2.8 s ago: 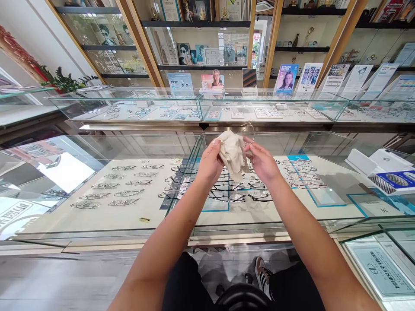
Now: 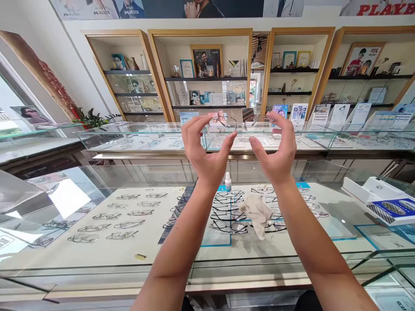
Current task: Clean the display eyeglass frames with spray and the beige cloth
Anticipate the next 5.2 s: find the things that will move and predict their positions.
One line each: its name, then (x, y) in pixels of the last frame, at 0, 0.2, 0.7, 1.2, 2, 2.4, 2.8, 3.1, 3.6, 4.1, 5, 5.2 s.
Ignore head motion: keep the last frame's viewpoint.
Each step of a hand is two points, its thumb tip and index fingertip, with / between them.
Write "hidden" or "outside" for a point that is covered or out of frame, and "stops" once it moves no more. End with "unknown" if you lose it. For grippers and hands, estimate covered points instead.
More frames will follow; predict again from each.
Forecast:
right hand: (251, 138)/(263, 114) (250, 139)/(261, 118) (252, 141)/(262, 120) (249, 141)/(262, 120) (251, 140)/(262, 116) (251, 139)/(262, 117) (252, 139)/(260, 118) (251, 139)/(258, 119) (250, 138)/(257, 121) (252, 138)/(259, 119) stops

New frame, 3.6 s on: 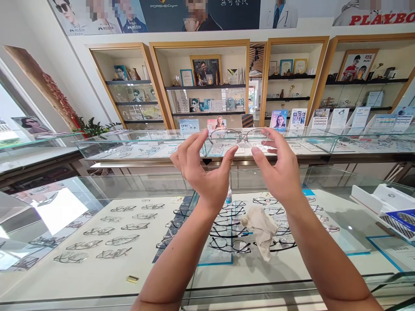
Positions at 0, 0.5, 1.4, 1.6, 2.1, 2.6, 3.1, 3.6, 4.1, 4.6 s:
left hand: (237, 146)/(210, 131) (235, 145)/(210, 131) (228, 142)/(207, 126) (228, 143)/(207, 126) (228, 143)/(206, 127) (228, 142)/(205, 128) (227, 142)/(206, 125) (231, 143)/(213, 127) stops
right hand: (252, 148)/(259, 129) (253, 147)/(260, 127) (259, 146)/(263, 124) (259, 146)/(261, 124) (258, 147)/(263, 123) (258, 147)/(261, 124) (273, 143)/(265, 127) (275, 140)/(262, 132) (277, 139)/(262, 131) (272, 138)/(263, 133)

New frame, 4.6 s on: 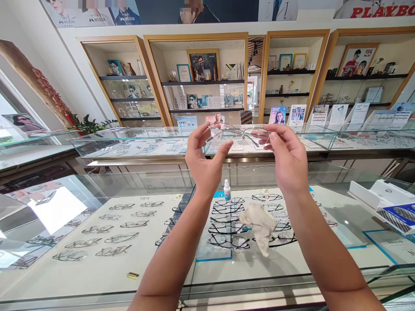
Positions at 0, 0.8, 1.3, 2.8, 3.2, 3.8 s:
thin silver wire eyeglasses: (240, 134) (244, 148) (245, 143) (206, 183) (200, 191) outside
left hand: (231, 140)/(210, 123) (242, 155)/(234, 126) (238, 144)/(232, 142) (198, 185)/(200, 185) (197, 198)/(198, 197) outside
right hand: (271, 134)/(261, 128) (250, 149)/(250, 153) (250, 146)/(249, 149) unknown

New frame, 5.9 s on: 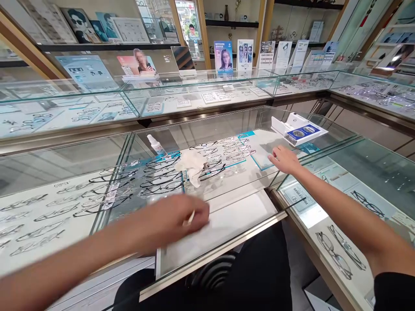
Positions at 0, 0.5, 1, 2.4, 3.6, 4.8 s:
thin silver wire eyeglasses: (191, 218) (234, 138) (234, 137) (255, 177) (254, 140) (249, 139)
thin metal eyeglasses: (230, 141) (230, 141) (238, 139) (258, 178) (257, 142) (253, 145)
left hand: (207, 220)/(195, 230) (234, 145)/(232, 142) (232, 143)/(231, 141) (253, 180)/(252, 181) (257, 143)/(256, 142) (243, 144)/(243, 145)

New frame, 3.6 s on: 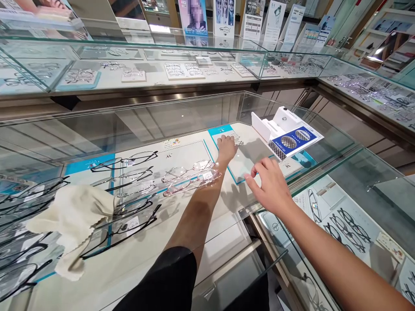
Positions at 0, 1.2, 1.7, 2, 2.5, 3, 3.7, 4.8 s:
bunch of pink-rimmed eyeglasses: (192, 178) (192, 178) (192, 178) (192, 178) (192, 178) (192, 178) (195, 179) (239, 291)
left hand: (236, 145)/(234, 142) (217, 144)/(218, 145) (217, 141)/(215, 140) (224, 151)/(222, 152) (221, 150)/(221, 151) (231, 198)/(228, 206) (198, 181)/(194, 179) outside
right hand: (247, 174)/(252, 179) (248, 173)/(253, 179) (249, 173)/(254, 179) (248, 173)/(253, 179) (248, 173)/(253, 178) (250, 172)/(253, 176) (252, 168)/(257, 172) (252, 168)/(257, 173)

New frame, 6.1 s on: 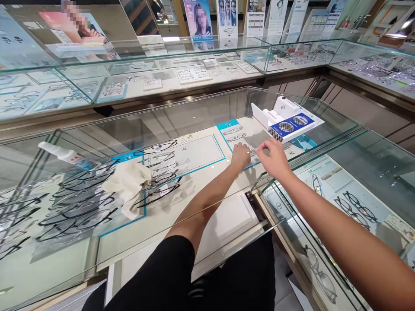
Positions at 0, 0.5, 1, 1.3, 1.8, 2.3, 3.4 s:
beige cleaning cloth: (128, 183) (128, 183) (128, 183) (128, 183) (128, 183) (143, 200) outside
left hand: (247, 155)/(248, 154) (253, 149)/(247, 150) (253, 146)/(248, 148) (245, 162)/(246, 164) (197, 264)/(185, 277) (136, 182)/(147, 182) outside
right hand: (258, 149)/(260, 153) (257, 150)/(261, 154) (258, 149)/(261, 154) (259, 149)/(262, 153) (261, 151)/(264, 155) (263, 154)/(266, 155) (174, 192)/(165, 197)

